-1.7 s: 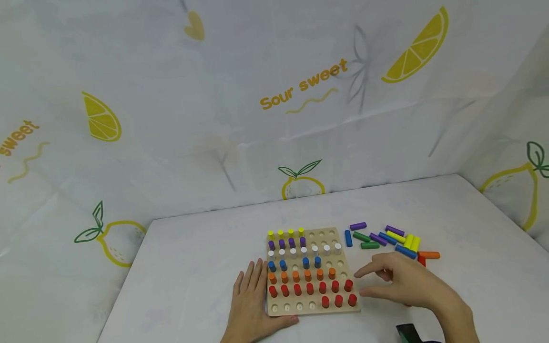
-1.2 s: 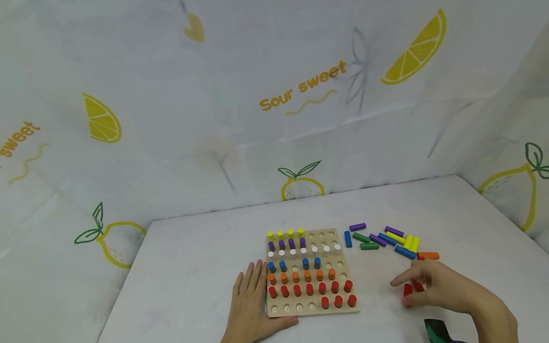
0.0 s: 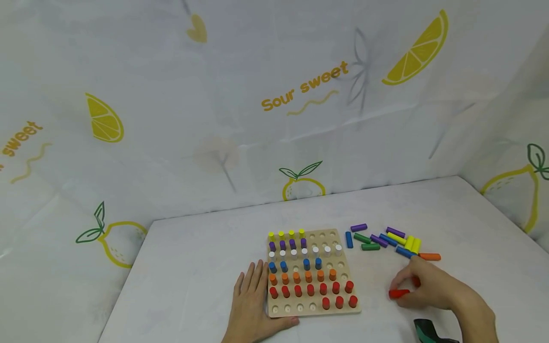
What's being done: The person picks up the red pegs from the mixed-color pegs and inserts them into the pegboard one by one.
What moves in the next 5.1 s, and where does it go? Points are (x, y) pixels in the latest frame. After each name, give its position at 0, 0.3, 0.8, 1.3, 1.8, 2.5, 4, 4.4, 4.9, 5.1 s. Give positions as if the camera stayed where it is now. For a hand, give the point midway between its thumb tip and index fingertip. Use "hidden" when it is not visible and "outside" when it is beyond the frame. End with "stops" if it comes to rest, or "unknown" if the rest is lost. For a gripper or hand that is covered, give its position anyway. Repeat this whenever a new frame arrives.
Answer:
red peg: (399, 293) (390, 290) (361, 283) (320, 296) (311, 304) (309, 307) (313, 304) stops
right hand: (399, 297) (394, 292) (365, 289) (324, 299) (315, 308) (313, 313) (326, 298) (378, 268) (421, 274) (420, 278)

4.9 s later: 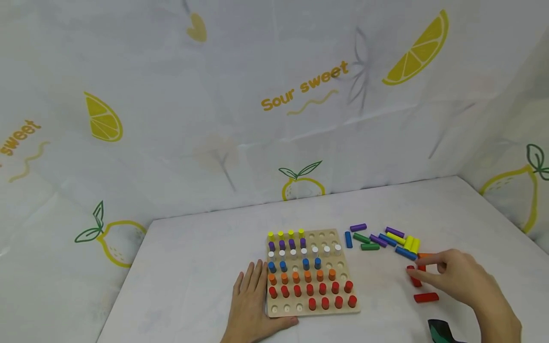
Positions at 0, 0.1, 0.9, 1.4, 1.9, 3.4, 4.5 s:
red peg: (413, 275) (413, 275) (407, 276) (398, 271) (371, 263) (298, 303) (299, 304)
right hand: (420, 273) (419, 278) (409, 283) (402, 277) (376, 270) (303, 310) (304, 311)

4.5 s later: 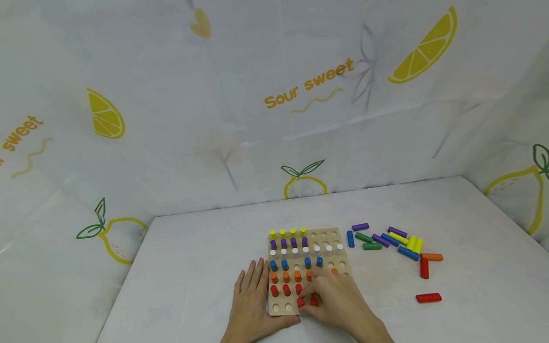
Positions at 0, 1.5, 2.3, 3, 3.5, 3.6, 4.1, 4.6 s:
red peg: (425, 268) (425, 268) (425, 268) (420, 263) (404, 249) (398, 247) (360, 247) (315, 266)
right hand: (305, 310) (402, 246) (436, 269) (428, 269) (414, 255) (408, 252) (366, 253) (319, 270)

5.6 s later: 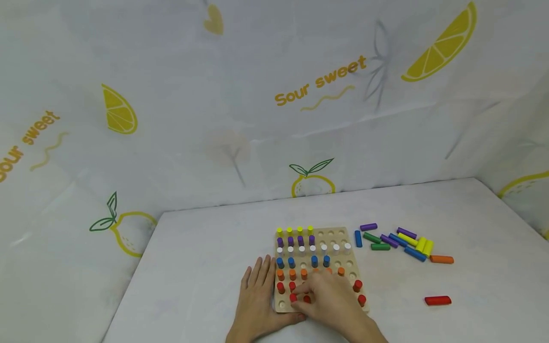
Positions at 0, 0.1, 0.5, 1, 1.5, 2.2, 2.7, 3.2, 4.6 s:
red peg: (437, 300) (437, 300) (437, 300) (437, 300) (437, 300) (437, 300) (437, 300) (437, 300) (319, 287)
right hand: (298, 304) (298, 306) (299, 308) (301, 306) (320, 298) (409, 300) (435, 303) (436, 307) (327, 292)

